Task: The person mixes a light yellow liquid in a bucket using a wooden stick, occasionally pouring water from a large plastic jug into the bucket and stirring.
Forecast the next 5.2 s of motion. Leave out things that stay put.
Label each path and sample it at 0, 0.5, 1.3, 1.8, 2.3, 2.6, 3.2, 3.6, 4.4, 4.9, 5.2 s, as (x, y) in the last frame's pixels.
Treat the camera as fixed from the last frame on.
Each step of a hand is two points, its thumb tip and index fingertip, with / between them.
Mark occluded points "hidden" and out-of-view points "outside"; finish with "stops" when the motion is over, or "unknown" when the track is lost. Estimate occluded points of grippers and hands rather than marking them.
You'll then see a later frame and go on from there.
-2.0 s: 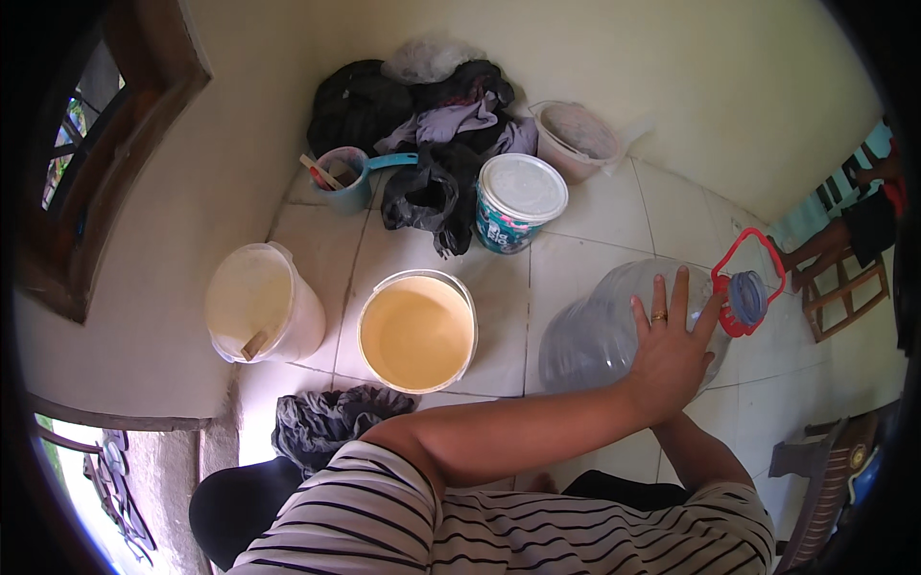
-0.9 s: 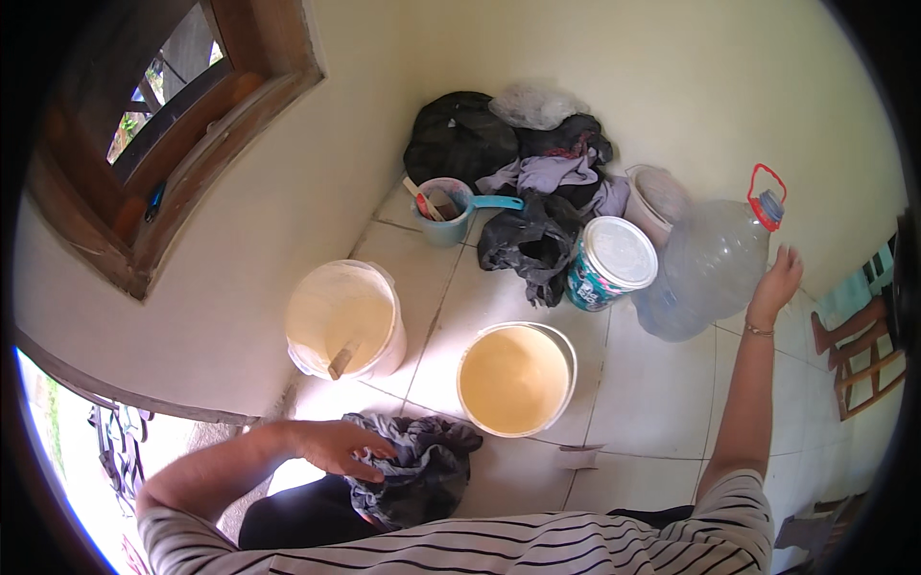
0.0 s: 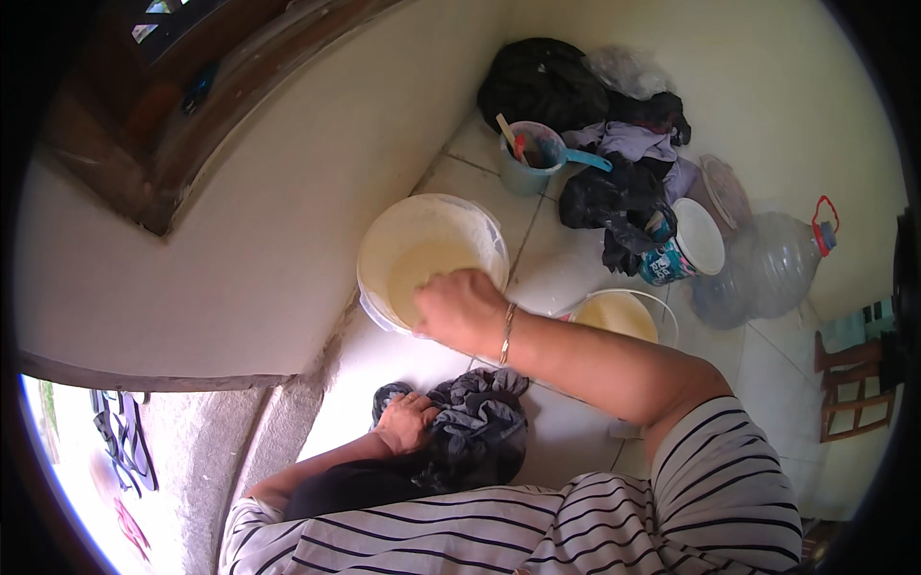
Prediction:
wooden stirring stick: (410, 310) (435, 236) (676, 246) (620, 331) (618, 335) (609, 352) (621, 344) (621, 328) (599, 336) (594, 359) (604, 339)
white plastic bucket: (432, 262) (432, 262) (486, 247) (494, 240) stops
left hand: (434, 434)/(436, 413) (397, 308)/(388, 299) (432, 256)/(440, 233) (394, 270)/(402, 269) (451, 417)/(449, 385) (441, 450)/(451, 413) (433, 364)/(429, 357) (421, 326)/(422, 325) (429, 352)/(429, 353) (427, 366)/(427, 365) (442, 370)/(442, 369)
right hand: (432, 319)/(436, 302) (429, 248)/(440, 232) (777, 230)/(760, 224) (636, 352)/(633, 337) (628, 352)/(633, 340) (620, 344)/(623, 337) (628, 346)/(632, 335) (624, 340)/(627, 329) (610, 352)/(610, 341) (606, 369)/(606, 357) (612, 349)/(610, 340)

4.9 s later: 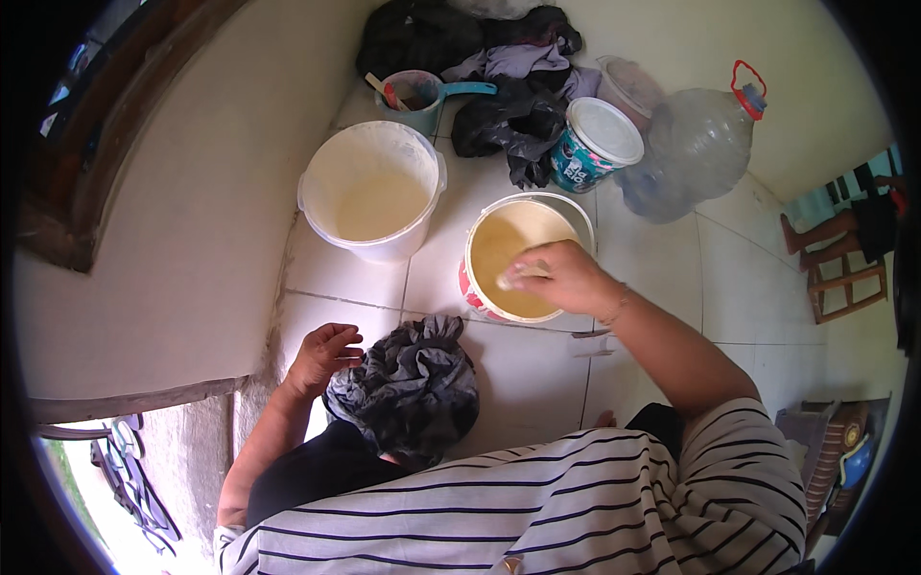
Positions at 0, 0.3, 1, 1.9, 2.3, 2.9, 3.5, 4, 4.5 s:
wooden stirring stick: (508, 277) (510, 253) (538, 241) (619, 251) (637, 187) (591, 259) (575, 255) (558, 285) (574, 268)
paint bucket with red label: (522, 260) (522, 260) (520, 257) (590, 206) (599, 197) (597, 192) (550, 246) (515, 250) (557, 253)
left hand: (350, 332)/(355, 332) (363, 331)/(368, 332) (487, 278)/(472, 283) (539, 258)/(523, 243) (545, 248)/(535, 232) (535, 246)/(522, 235) (498, 264)/(487, 257) (461, 265)/(458, 264) (507, 278)/(492, 272)
right hand: (523, 284)/(522, 272) (520, 261)/(518, 253) (541, 260)/(538, 248) (619, 265)/(617, 248) (648, 228)/(646, 208) (624, 272)/(611, 253) (585, 267)/(573, 253) (603, 263)/(604, 237) (603, 295)/(608, 274)

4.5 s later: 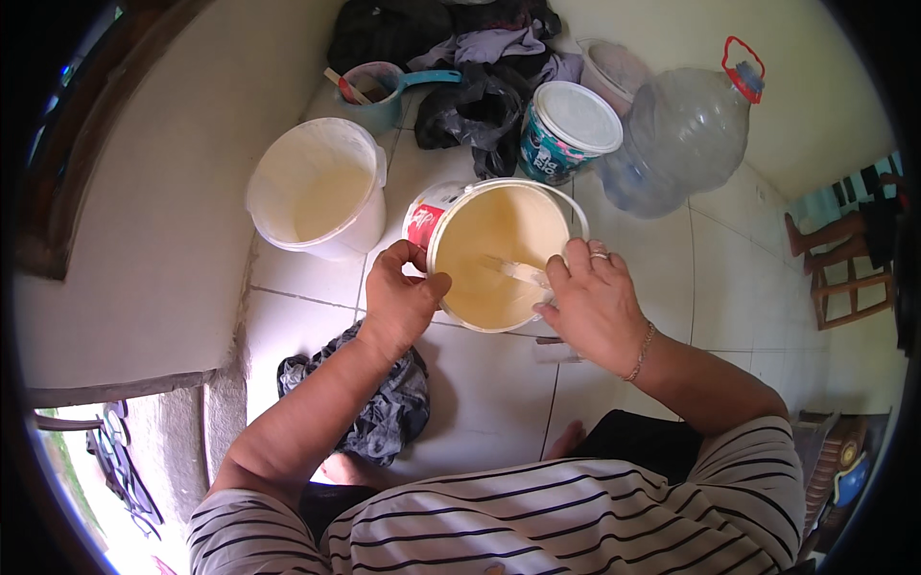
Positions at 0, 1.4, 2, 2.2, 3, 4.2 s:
large clear plastic jug with red handle: (678, 137) (678, 137) (678, 137) (681, 138) (705, 201) (650, 270)
wooden stirring stick: (521, 272) (604, 238) (461, 306) stops
paint bucket with red label: (497, 254) (530, 210) (473, 249) stops
left hand: (445, 280)/(432, 273) (466, 251)/(454, 243) (409, 263)/(415, 262) (416, 276)/(382, 244) (718, 270)/(698, 165) (709, 270)/(660, 186)
right hand: (560, 301)/(565, 278) (674, 306)/(682, 291) (739, 121)/(766, 137) (716, 94)/(737, 98) (739, 193)/(758, 184) (688, 240)/(655, 230)

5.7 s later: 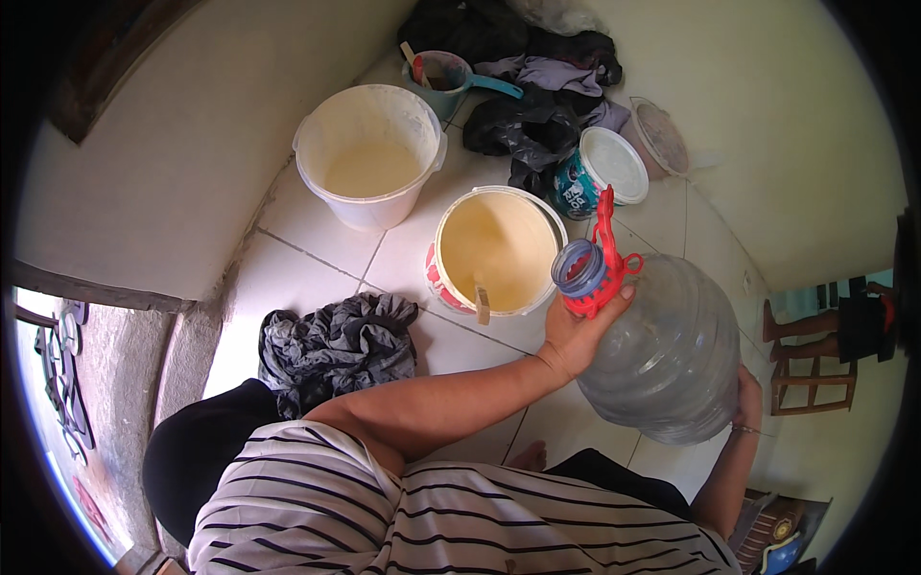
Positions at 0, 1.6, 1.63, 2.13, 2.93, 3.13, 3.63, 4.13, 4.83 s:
large clear plastic jug with red handle: (656, 342) (668, 360) (668, 360) (674, 364) (678, 362) (677, 361) (674, 358) (673, 342) (668, 291)
left hand: (631, 294)/(612, 274) (613, 287)/(611, 281) (613, 288)/(611, 281) (612, 291)/(605, 276) (610, 288)/(604, 276) (604, 285)/(603, 277) (605, 285)/(604, 280) (682, 310)/(659, 269) (750, 307)/(730, 234)
right hand: (741, 361)/(728, 365) (772, 379)/(767, 390) (772, 379)/(767, 390) (777, 382)/(773, 394) (783, 383)/(780, 401) (783, 380)/(780, 399) (777, 382)/(771, 394) (734, 372)/(720, 366) (680, 289)/(666, 283)

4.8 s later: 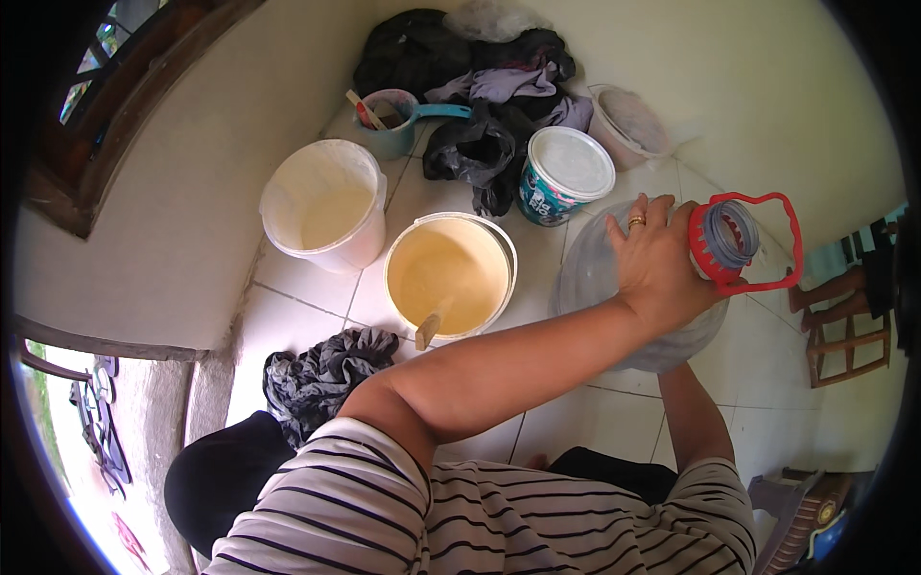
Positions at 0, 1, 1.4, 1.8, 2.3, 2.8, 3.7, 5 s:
wooden stirring stick: (429, 328) (429, 328) (426, 288) (448, 258) (445, 283) (467, 296) (440, 306) (486, 262)
paint bucket with red label: (449, 277) (449, 277) (449, 277) (453, 277) (463, 283) (456, 247) (451, 257) (448, 277)
left hand: (730, 288)/(691, 209) (413, 187)/(427, 199) (375, 264)/(376, 273) (396, 279)/(404, 275) (418, 291)/(414, 279) (421, 270)/(410, 262) (398, 272)/(397, 262) (394, 284)/(393, 270)
right hand: (674, 277)/(660, 273) (492, 389)/(502, 339) (424, 285)/(440, 270) (470, 264)/(473, 256) (464, 283)/(462, 267) (482, 307)/(490, 306) (458, 313)/(464, 312) (499, 281)/(509, 286)

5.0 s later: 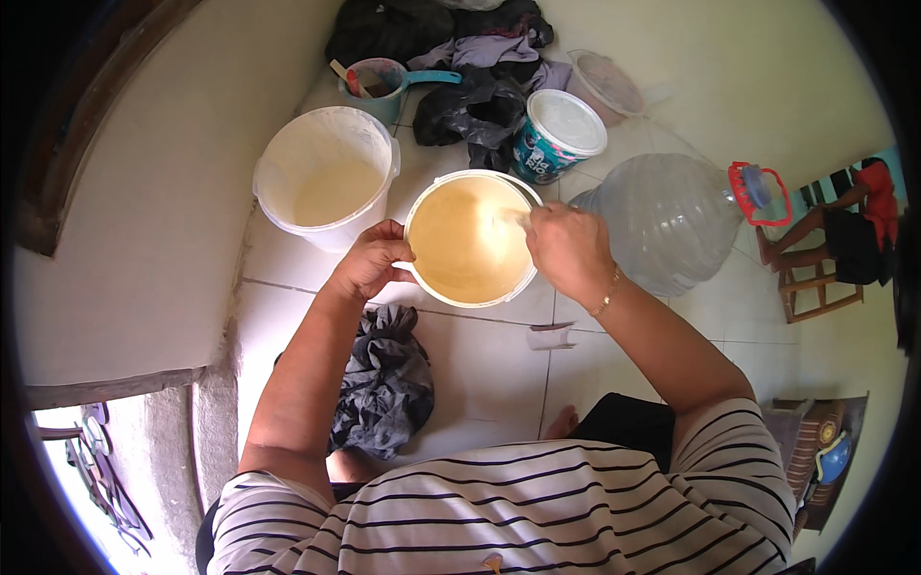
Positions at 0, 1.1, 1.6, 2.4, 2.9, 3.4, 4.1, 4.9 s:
wooden stirring stick: (515, 218) (473, 212) (487, 244) (488, 271) (485, 269) (484, 205) (475, 262) (479, 222)
paint bucket with red label: (472, 239) (482, 232) (498, 237) (483, 233) stops
left hand: (418, 252)/(412, 239) (432, 246)/(426, 234) (455, 250)/(446, 238) (438, 249)/(430, 237) (430, 249)/(422, 236) (431, 243)/(425, 232) (438, 243)/(427, 234) (442, 243)/(432, 234)
right hand: (529, 236)/(539, 240) (499, 225)/(501, 220) (505, 241)/(518, 243) (516, 266)/(516, 260) (507, 261)/(512, 257) (511, 216)/(516, 214) (501, 262)/(505, 258) (500, 220)/(500, 215)

